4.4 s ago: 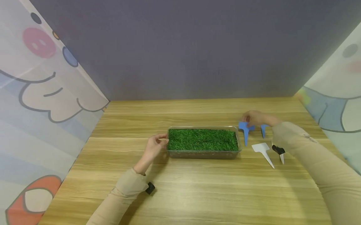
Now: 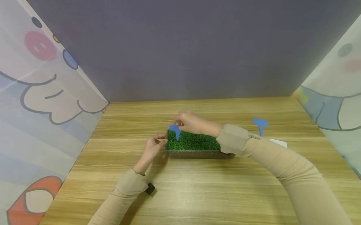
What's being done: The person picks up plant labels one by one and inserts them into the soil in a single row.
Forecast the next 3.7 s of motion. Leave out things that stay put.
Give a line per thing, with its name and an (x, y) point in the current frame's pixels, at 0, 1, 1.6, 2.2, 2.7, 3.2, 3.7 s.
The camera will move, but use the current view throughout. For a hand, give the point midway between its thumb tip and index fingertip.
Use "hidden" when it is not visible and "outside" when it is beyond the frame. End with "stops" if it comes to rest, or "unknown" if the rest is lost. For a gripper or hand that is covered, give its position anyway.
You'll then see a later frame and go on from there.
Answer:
right hand: (175, 128) (172, 131) (172, 133) (171, 134) (172, 134) (175, 135) (190, 131)

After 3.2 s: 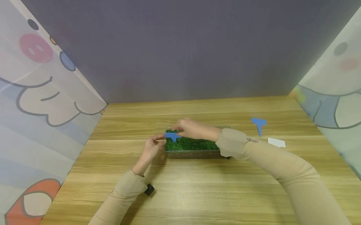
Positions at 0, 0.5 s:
right hand: (173, 135) (188, 131)

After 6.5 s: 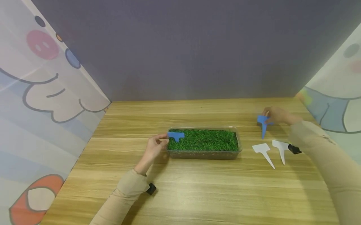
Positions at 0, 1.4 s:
right hand: (269, 120) (263, 115)

